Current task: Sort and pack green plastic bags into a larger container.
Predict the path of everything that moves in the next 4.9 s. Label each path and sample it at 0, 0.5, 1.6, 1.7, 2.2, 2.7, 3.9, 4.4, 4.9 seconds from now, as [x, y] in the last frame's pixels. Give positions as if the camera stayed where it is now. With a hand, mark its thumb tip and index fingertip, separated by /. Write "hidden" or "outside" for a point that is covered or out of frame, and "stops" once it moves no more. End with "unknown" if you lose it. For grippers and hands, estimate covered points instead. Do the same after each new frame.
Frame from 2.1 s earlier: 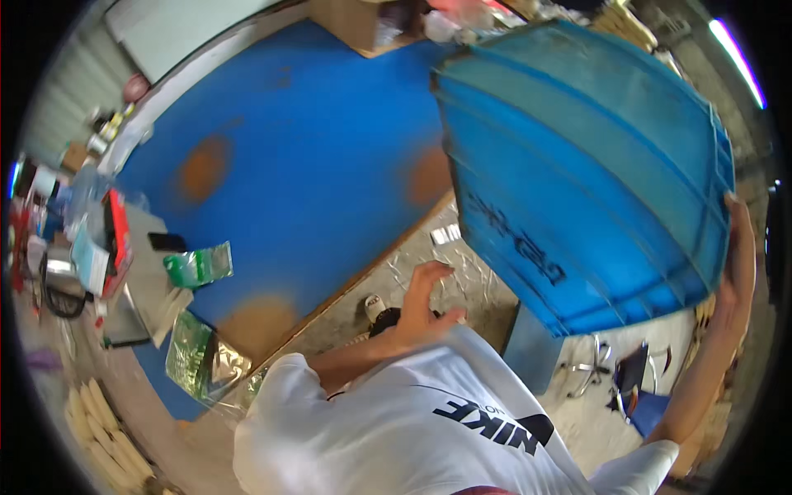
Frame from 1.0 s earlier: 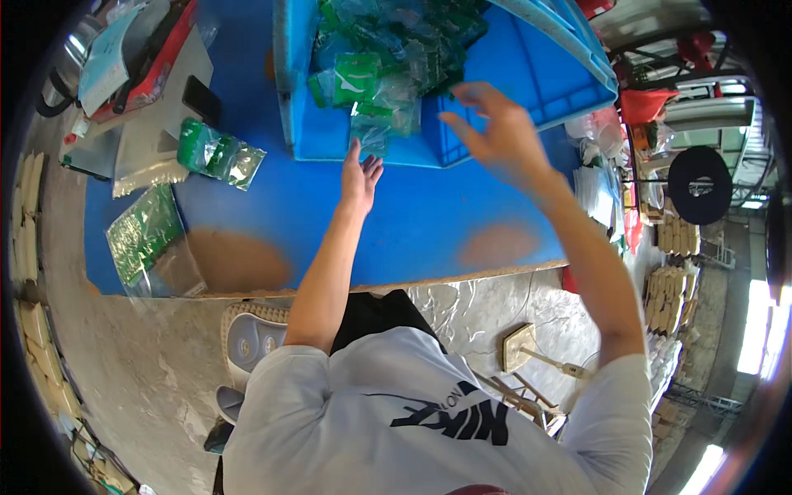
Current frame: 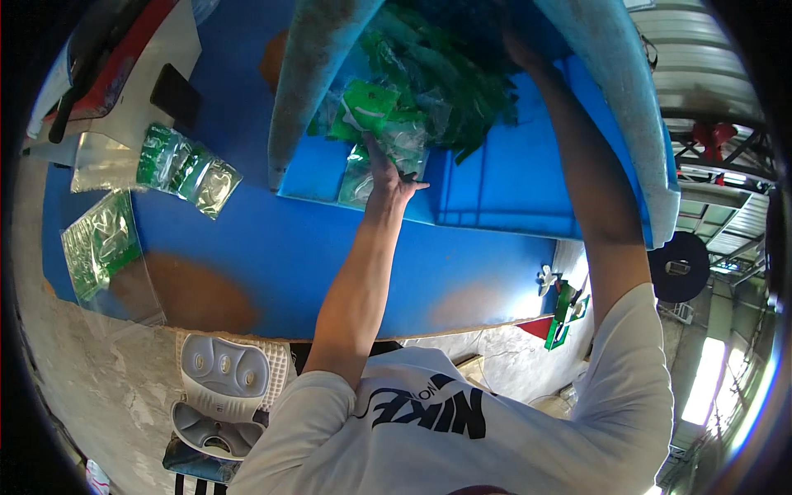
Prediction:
loose heap of green plastic bags: [415, 99] [390, 175] [411, 164] [410, 179] [372, 223] [355, 230] [346, 215] [343, 229] [339, 225]
stack of green-topped clear bags: [188, 171] [188, 171] [188, 171] [188, 171] [188, 171] [188, 171] [188, 171] [188, 171] [201, 144]
left hand: [359, 130]/[400, 135] [389, 135]/[395, 136] [445, 187]/[381, 194] [441, 208]/[373, 215] [398, 251]/[327, 238] [332, 309]/[287, 274] [334, 258]/[280, 233] [317, 268]/[254, 245] [189, 151]/[181, 149]

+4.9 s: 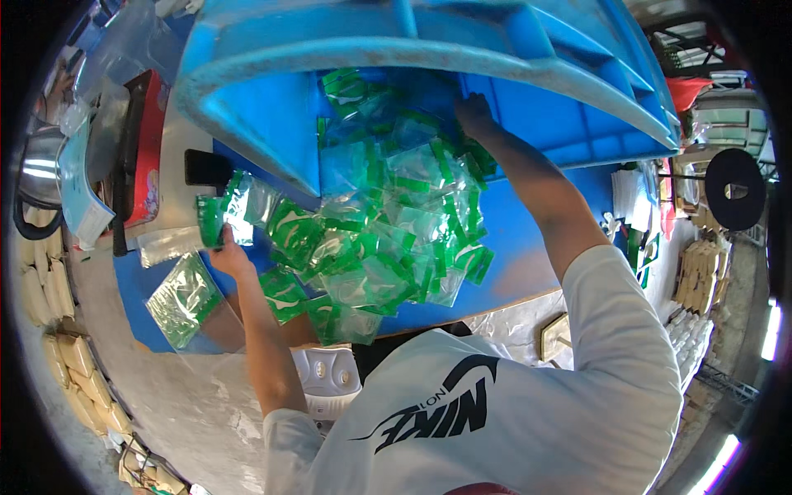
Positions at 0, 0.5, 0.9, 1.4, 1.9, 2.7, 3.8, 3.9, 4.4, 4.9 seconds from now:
stack of green-topped clear bags: [233, 213] [215, 306] [292, 327] [344, 337] [358, 355] [281, 391] [258, 388] [248, 369] [231, 332] [259, 330]
left hand: [225, 223]/[218, 223] [218, 313]/[210, 306] [289, 336]/[285, 325] [355, 330]/[346, 315] [348, 362]/[336, 343] [274, 402]/[270, 390] [257, 400]/[251, 380] [249, 381]/[241, 362] [220, 332]/[226, 311] [255, 334]/[249, 315]
right hand: [464, 114]/[467, 96] [455, 117]/[462, 103] [376, 299]/[377, 271] [351, 338]/[362, 298] [395, 344]/[386, 339] [438, 409]/[420, 407] [417, 345]/[421, 350] [399, 343]/[403, 331] [270, 271]/[273, 232] [272, 293]/[272, 248]

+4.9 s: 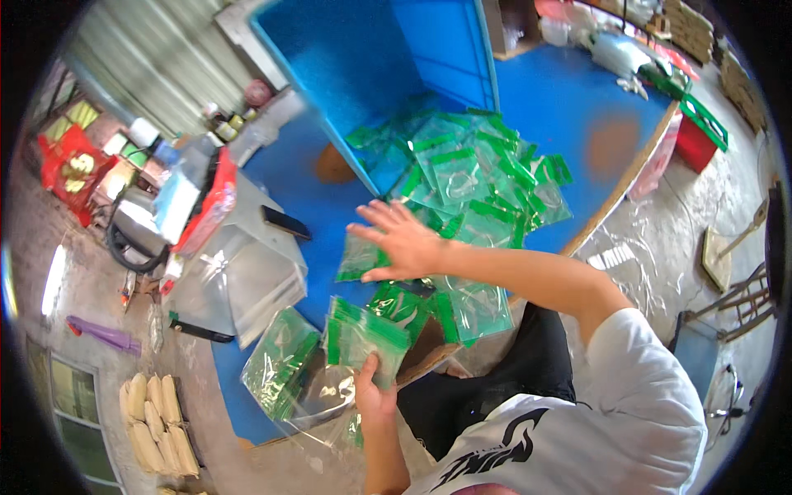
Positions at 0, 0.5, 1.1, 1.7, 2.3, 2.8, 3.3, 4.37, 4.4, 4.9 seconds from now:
loose heap of green plastic bags: [464, 198] [463, 191] [422, 183] [430, 191] [424, 215] stops
stack of green-topped clear bags: [366, 342] [390, 165] [300, 150] [341, 407] [273, 375] [391, 368] [413, 384] [406, 387] [407, 386] [404, 380]
left hand: [367, 357]/[361, 344] [396, 187]/[378, 162] [314, 159]/[298, 148] [347, 419]/[346, 409] [277, 388]/[277, 377] [394, 390]/[399, 360] [415, 399]/[421, 379] [410, 406]/[413, 385] stops
right hand: [367, 281]/[352, 225] [439, 281]/[433, 224] [400, 262]/[395, 210] [322, 259]/[328, 233] [364, 315]/[353, 279] [424, 337]/[425, 342] [453, 376]/[438, 346] [438, 334]/[427, 321] [438, 347]/[426, 336] [431, 338]/[417, 318]

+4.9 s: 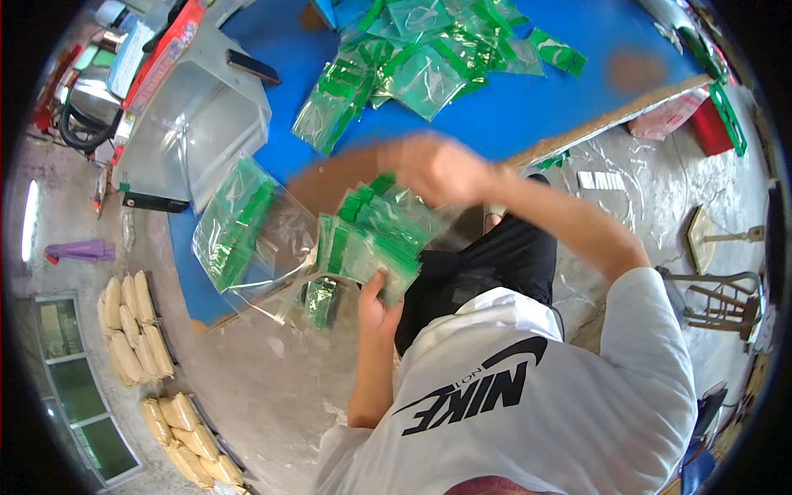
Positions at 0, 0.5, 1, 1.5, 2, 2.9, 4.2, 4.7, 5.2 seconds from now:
loose heap of green plastic bags: [421, 52] [421, 50] [412, 46] [417, 47] [429, 38] stops
stack of green-topped clear bags: [369, 247] [372, 250] [387, 267] [388, 260] [370, 247] [355, 268] [338, 193] [354, 229] [361, 248]
left hand: [374, 274]/[377, 257] [375, 284]/[379, 260] [384, 309]/[380, 274] [378, 305]/[390, 268] [376, 282]/[373, 253] [348, 300]/[359, 269] [337, 228]/[338, 203] [365, 262]/[346, 235] [364, 271]/[365, 254]
right hand: [406, 194]/[391, 169] [398, 121]/[407, 79] [308, 122]/[314, 92] [459, 151]/[417, 119] [405, 232]/[405, 225] [402, 160]/[410, 122] [399, 199]/[380, 167] [421, 160]/[417, 132] [405, 219]/[387, 216]

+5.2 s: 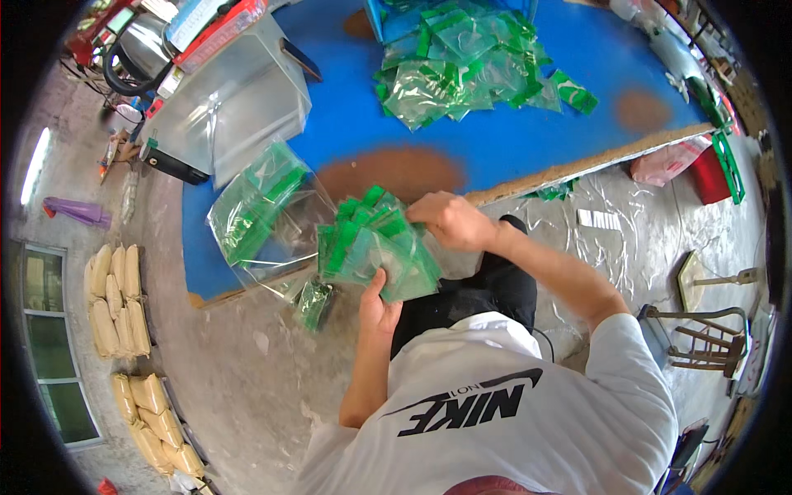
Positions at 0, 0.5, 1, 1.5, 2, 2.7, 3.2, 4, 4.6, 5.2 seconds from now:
stack of green-topped clear bags: [377, 247] [384, 253] [381, 236] [376, 241] [366, 246] [369, 227] [366, 230] [398, 160] [392, 152] [400, 159]
left hand: [378, 269]/[380, 254] [387, 280]/[384, 261] [382, 263]/[383, 246] [385, 269]/[379, 250] [374, 270]/[370, 252] [371, 267]/[363, 233] [366, 262]/[369, 241] [409, 193]/[353, 134] [410, 185]/[357, 128] [408, 179]/[347, 132]
right hand: [427, 222]/[412, 218] [438, 130]/[435, 107] [415, 207]/[409, 181] [403, 131]/[409, 110] [419, 141]/[416, 115] [427, 185]/[415, 199] [440, 122]/[454, 110] [416, 197]/[427, 131] [411, 191]/[420, 124] [418, 201]/[420, 125]

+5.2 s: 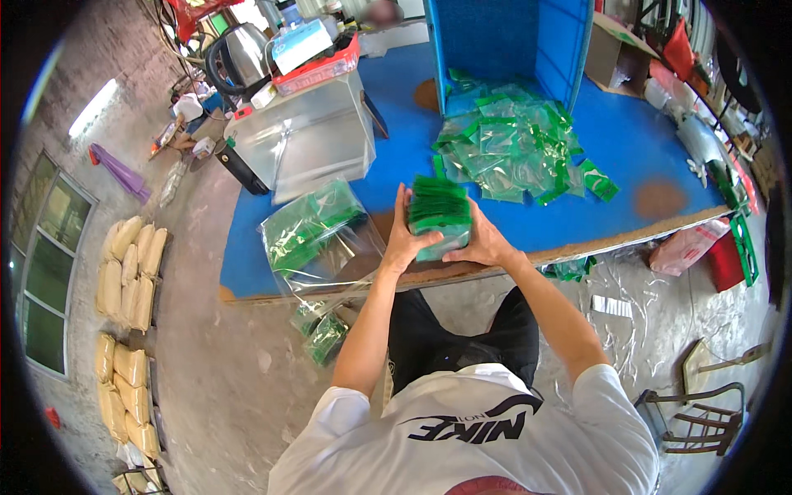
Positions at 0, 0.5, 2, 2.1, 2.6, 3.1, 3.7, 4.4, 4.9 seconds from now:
stack of green-topped clear bags: [439, 218] [435, 215] [419, 268] stops
left hand: [443, 235]/[399, 186] [435, 234]/[414, 195] [408, 261]/[441, 251] [411, 260]/[443, 251] [411, 260]/[437, 254] [404, 264]/[432, 258] [400, 267]/[429, 257] [403, 273]/[429, 261] [398, 269]/[422, 260]
right hand: [447, 256]/[461, 192] [442, 251]/[459, 194] [466, 298]/[477, 281] [466, 294]/[476, 280] [473, 289]/[459, 277] [459, 297]/[470, 283] [464, 302]/[459, 287] [460, 305]/[438, 288] [445, 307]/[458, 288]

